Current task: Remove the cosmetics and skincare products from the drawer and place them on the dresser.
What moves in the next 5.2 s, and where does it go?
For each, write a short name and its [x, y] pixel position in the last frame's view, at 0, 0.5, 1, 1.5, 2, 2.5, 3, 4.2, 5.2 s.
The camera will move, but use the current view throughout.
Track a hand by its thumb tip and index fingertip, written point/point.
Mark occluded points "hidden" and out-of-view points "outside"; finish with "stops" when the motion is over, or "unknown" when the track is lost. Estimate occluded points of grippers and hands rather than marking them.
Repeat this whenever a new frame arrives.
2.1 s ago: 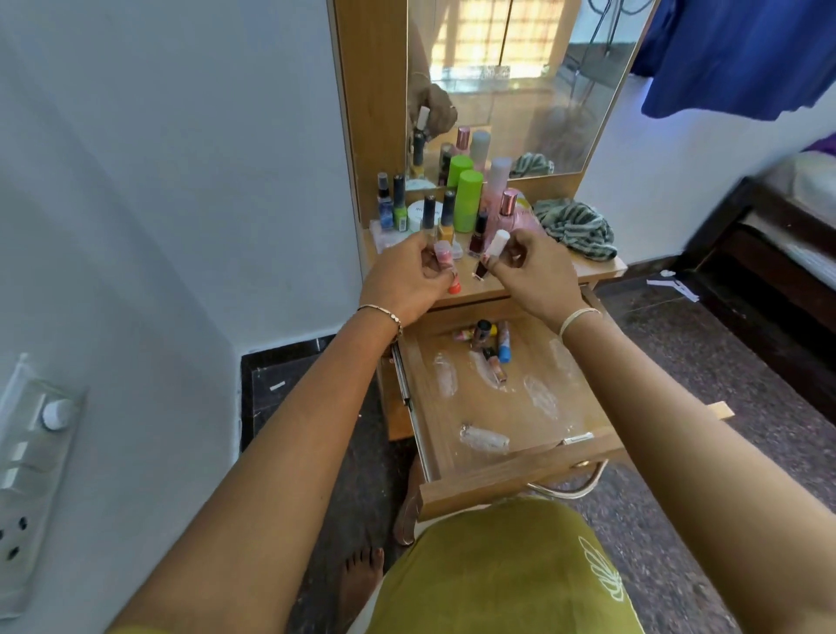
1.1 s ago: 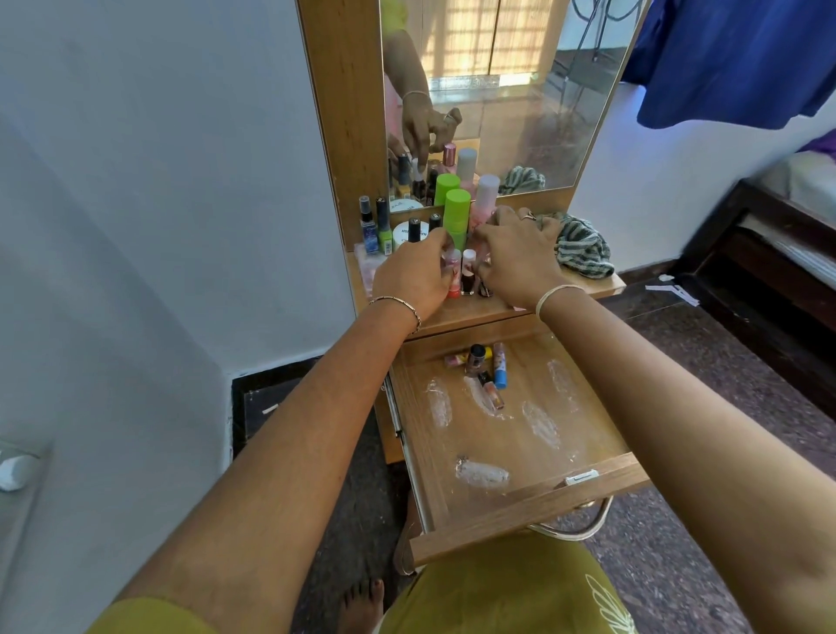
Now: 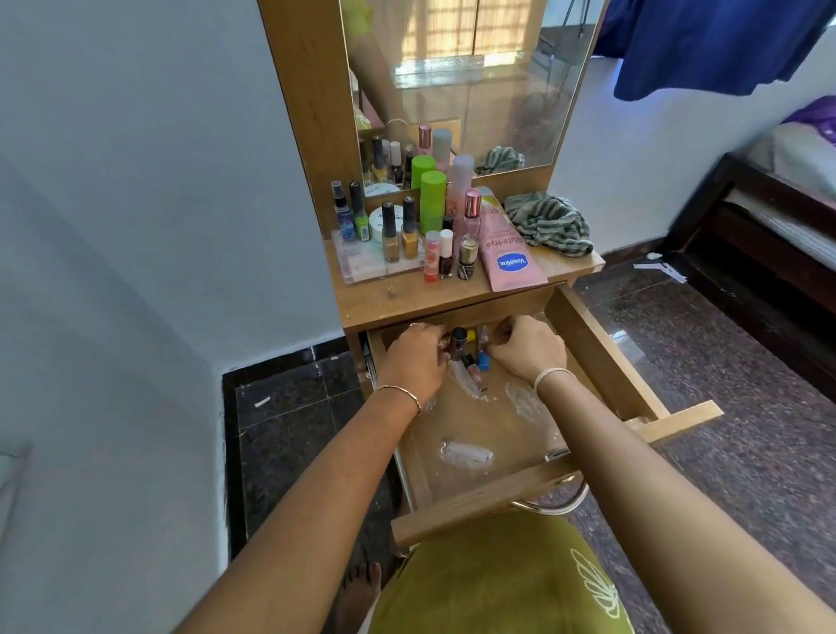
shimmery bottle with wide black cap: [457, 342] [456, 339] [453, 330] [380, 278] [344, 236] [347, 228] stops
pink and blue lip balm: [482, 349] [486, 352] [491, 344] [427, 264] [360, 216] [370, 223] stops
pink and yellow lip balm: [470, 335] [470, 335] [470, 335] [470, 335] [470, 335] [470, 335] [470, 335] [467, 348] [417, 321]
peach lip gloss with black cap: [474, 373] [474, 373] [474, 373] [474, 373] [474, 373] [474, 373] [474, 373] [470, 365] [460, 330]
left hand: [446, 352]/[448, 327] [460, 345]/[456, 329] [454, 332]/[443, 318] [384, 266]/[368, 259] [354, 236]/[338, 220] [356, 228]/[342, 212] [353, 235]/[331, 206] [434, 353]/[442, 349] [425, 312]/[412, 306]
right hand: [490, 342]/[502, 341] [482, 345]/[499, 343] [482, 360]/[492, 350] [421, 277]/[428, 227] [367, 199]/[366, 179] [369, 202]/[370, 190] [375, 208]/[368, 179] [475, 363]/[491, 360] [459, 335]/[463, 316]

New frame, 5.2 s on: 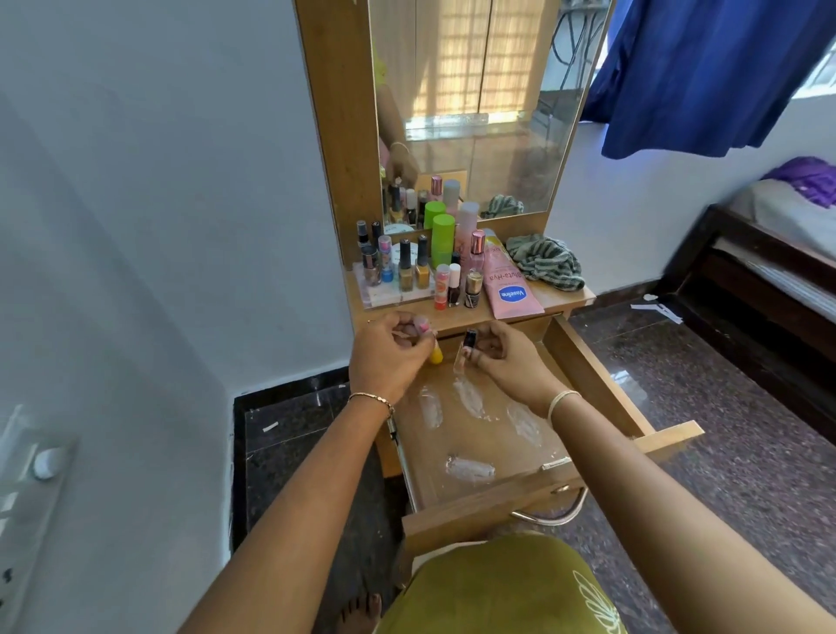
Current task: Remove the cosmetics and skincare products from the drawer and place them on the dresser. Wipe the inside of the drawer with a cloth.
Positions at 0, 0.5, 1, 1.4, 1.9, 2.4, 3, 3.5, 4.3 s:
pink and yellow lip balm: [428, 340] [379, 302] stops
peach lip gloss with black cap: [465, 352] [426, 310] [399, 309] [400, 310] [409, 313] stops
green striped cloth: [546, 260] [546, 260] [546, 260] [546, 260] [546, 260] [546, 260] [534, 252] [569, 229] [533, 363]
left hand: [435, 333]/[424, 327] [384, 293]/[371, 280] [385, 287]/[374, 277] [389, 291]/[377, 278] [390, 291]/[368, 261] [453, 333]/[449, 345] [450, 369]/[440, 383] [430, 362]/[431, 360] [398, 360]/[383, 359]
right hand: [465, 355]/[469, 339] [421, 310]/[420, 295] [417, 304]/[411, 300] [421, 314]/[414, 304] [435, 310]/[435, 295] [526, 285]/[543, 270] [528, 265]/[553, 244] [570, 235]/[593, 233] [536, 359]/[549, 339]

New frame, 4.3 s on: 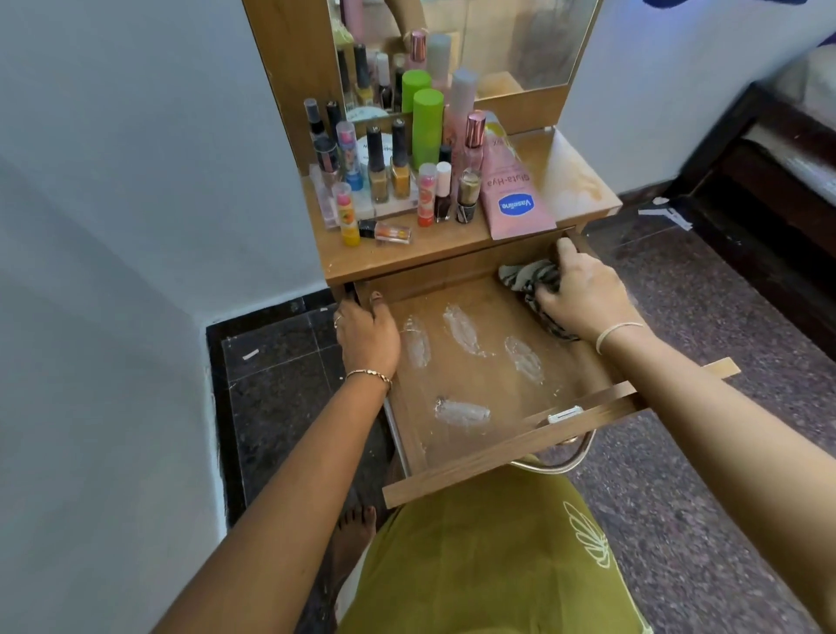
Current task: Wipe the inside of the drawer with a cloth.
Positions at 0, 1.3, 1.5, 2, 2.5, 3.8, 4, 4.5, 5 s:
green striped cloth: [538, 290] [450, 417] [455, 427] [397, 314] [459, 298] [538, 326] [461, 329] [529, 333] [483, 348]
left hand: [374, 293]/[357, 290] [362, 297]/[368, 302] [362, 299]/[369, 306] [362, 301]/[371, 300] [362, 300]/[375, 309] [363, 300]/[364, 298] [362, 300]/[364, 299] stops
right hand: [542, 285]/[559, 260] [449, 417]/[422, 404] [451, 424]/[425, 418] [408, 330]/[394, 311] [483, 293]/[478, 290] [540, 337]/[552, 322] [467, 338]/[468, 325] [546, 336]/[553, 319] [510, 349]/[506, 327]

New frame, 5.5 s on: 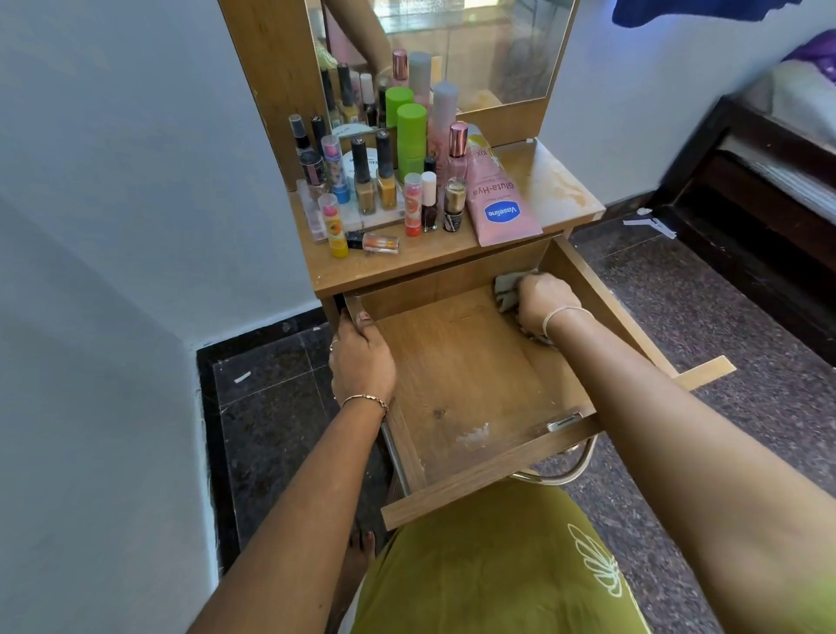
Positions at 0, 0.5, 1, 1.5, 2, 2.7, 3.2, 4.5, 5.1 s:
green striped cloth: [512, 295] [444, 310] [437, 406] [472, 426] [551, 388] [417, 391] [412, 337] [541, 313] [611, 375]
right hand: [531, 306]/[528, 296] [458, 303]/[462, 296] [430, 401]/[406, 392] [487, 417]/[459, 422] [582, 385]/[560, 398] [428, 390]/[395, 379] [435, 356]/[415, 320] [531, 304]/[546, 295] [583, 379]/[602, 363]

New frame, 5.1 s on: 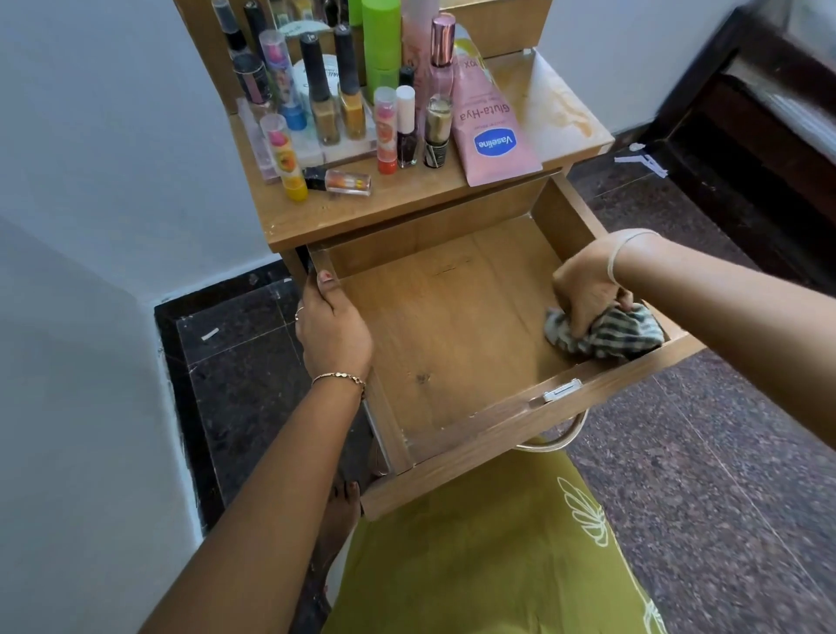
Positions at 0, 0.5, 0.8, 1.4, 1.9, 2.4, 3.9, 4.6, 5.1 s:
green striped cloth: [607, 332] [545, 360] [473, 389] [444, 413] [385, 325] [389, 282] [583, 349] [454, 404] [484, 293]
right hand: [578, 337]/[598, 318] [511, 363]/[530, 362] [448, 386]/[458, 390] [425, 402]/[413, 410] [380, 314]/[368, 317] [405, 273]/[385, 267] [585, 327]/[591, 332] [438, 390]/[405, 404] [482, 290]/[460, 261]

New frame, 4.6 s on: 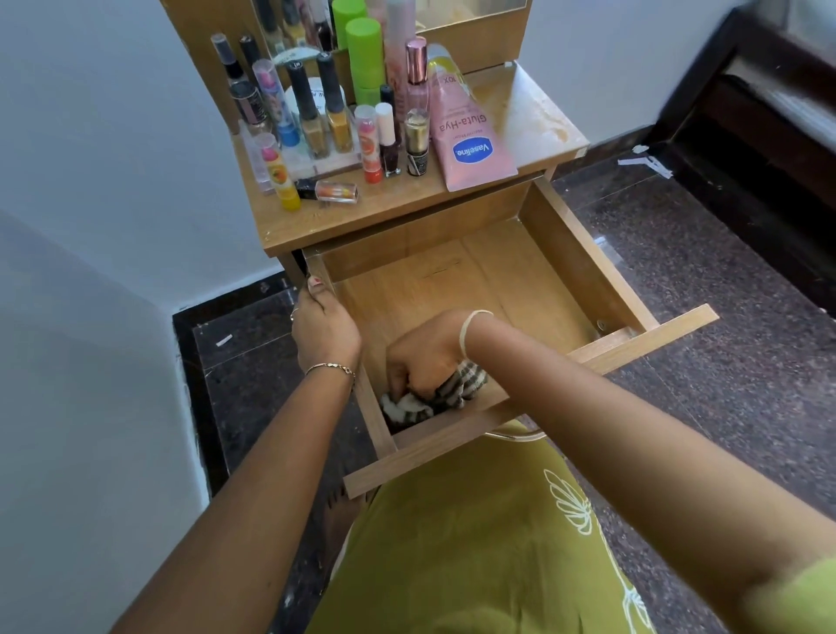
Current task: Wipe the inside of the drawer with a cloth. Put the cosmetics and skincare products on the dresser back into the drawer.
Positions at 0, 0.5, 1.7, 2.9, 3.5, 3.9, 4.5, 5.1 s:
green striped cloth: [438, 395] [463, 290] [509, 94] [514, 88] stops
pink Vaseline tube: [464, 128] [464, 128] [464, 128] [481, 138] [538, 262] [513, 280] [547, 291] [542, 295]
left hand: [306, 280]/[317, 282] [309, 277]/[319, 279] [334, 289]/[327, 255] [367, 287]/[336, 244] [538, 301]/[534, 284] [525, 331]/[516, 306] [536, 332]/[530, 316] [536, 338]/[518, 307]
right hand: [424, 383]/[394, 397] [463, 288]/[444, 262] [504, 64]/[504, 59] [520, 176]/[520, 163] [591, 290]/[599, 280] [577, 294]/[581, 294] [599, 275]/[582, 259] [599, 276]/[581, 262]

